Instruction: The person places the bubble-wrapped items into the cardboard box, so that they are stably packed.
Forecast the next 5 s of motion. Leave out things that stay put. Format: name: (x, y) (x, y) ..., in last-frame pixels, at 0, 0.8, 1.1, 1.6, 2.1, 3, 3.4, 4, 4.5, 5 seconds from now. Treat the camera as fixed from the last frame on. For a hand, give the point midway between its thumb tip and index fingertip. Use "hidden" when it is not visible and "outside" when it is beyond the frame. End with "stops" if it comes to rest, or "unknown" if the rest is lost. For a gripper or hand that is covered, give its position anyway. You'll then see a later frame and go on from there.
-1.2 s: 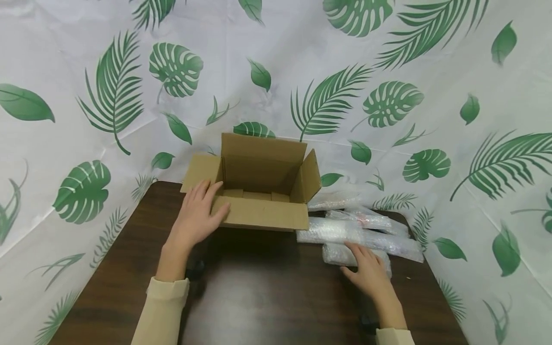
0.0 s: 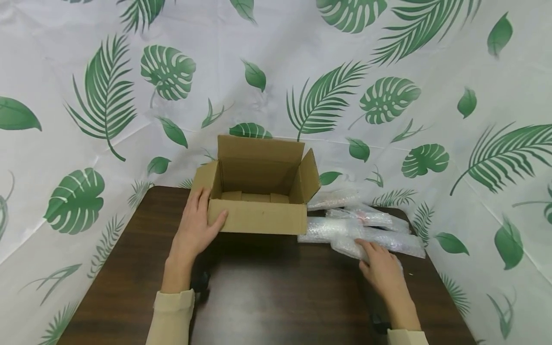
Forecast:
short white bubble-wrapped roll: (361, 252) (353, 194) (337, 177) (286, 165) (248, 175) (241, 200) hidden hidden hidden hidden
right hand: (361, 250) (359, 194) (348, 179) (298, 163) (255, 173) (250, 196) (251, 196) (266, 193) (303, 195) (324, 214)

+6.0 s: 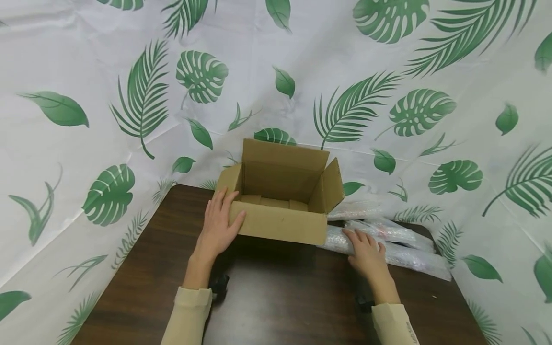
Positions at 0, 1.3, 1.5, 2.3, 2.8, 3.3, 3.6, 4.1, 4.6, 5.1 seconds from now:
thick silvery bubble-wrapped roll: (348, 241) (359, 235) (364, 227) (373, 178) (336, 151) (284, 157) (274, 168) (275, 187) (275, 202) (275, 202)
right hand: (349, 243) (365, 235) (371, 229) (384, 183) (351, 157) (296, 160) (279, 169) (277, 183) (277, 185) (282, 182)

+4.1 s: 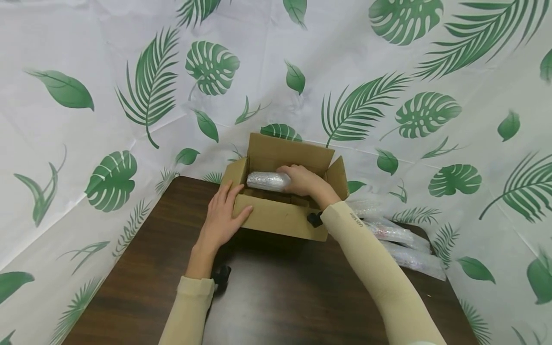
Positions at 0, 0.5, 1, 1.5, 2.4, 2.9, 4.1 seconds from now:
thick silvery bubble-wrapped roll: (280, 183) (278, 199) stops
right hand: (282, 180) (282, 182) (287, 178) (303, 173) (369, 185) (387, 225) (407, 255)

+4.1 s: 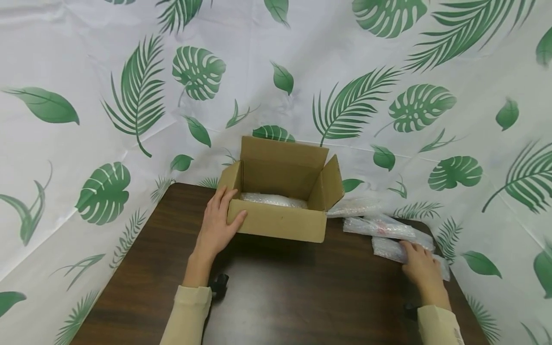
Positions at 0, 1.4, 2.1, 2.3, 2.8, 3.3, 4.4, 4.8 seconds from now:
flat lavender bubble-wrapped item: (408, 257) (407, 260) (403, 231) (397, 216) (388, 187) (353, 164) (270, 185) (270, 195)
right hand: (408, 253) (408, 260) (409, 234) (408, 222) (395, 189) (361, 163) (273, 185) (272, 194)

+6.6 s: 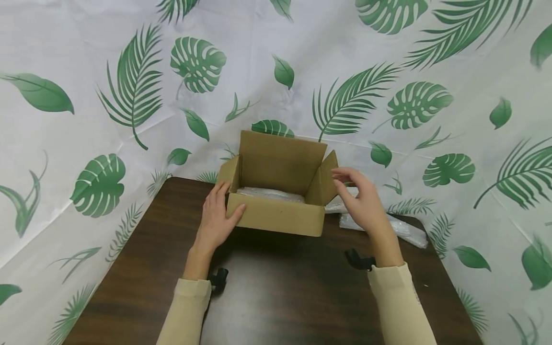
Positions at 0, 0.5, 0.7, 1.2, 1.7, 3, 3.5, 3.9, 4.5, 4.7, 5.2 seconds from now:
bubble-wrapped item with red marking: (361, 223) (361, 223) (361, 223) (361, 223) (374, 231) (370, 200) (370, 169) (352, 146) (295, 143) (285, 153) (275, 184)
right hand: (336, 177) (367, 197) (368, 209) (366, 223) (366, 226) (366, 197) (371, 169) (357, 148) (300, 144) (281, 154) (272, 181)

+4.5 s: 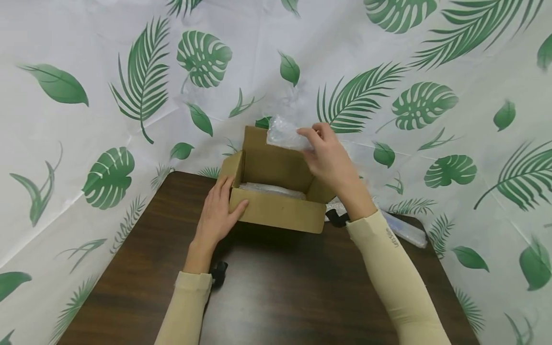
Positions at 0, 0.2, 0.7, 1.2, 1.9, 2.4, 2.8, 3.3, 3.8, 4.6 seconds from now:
bubble-wrapped item with red marking: (302, 141) (291, 151) (279, 181) stops
right hand: (305, 142) (286, 151) (275, 178) (273, 180) (294, 169) (347, 167) (356, 183) (351, 205) (349, 209) (348, 210)

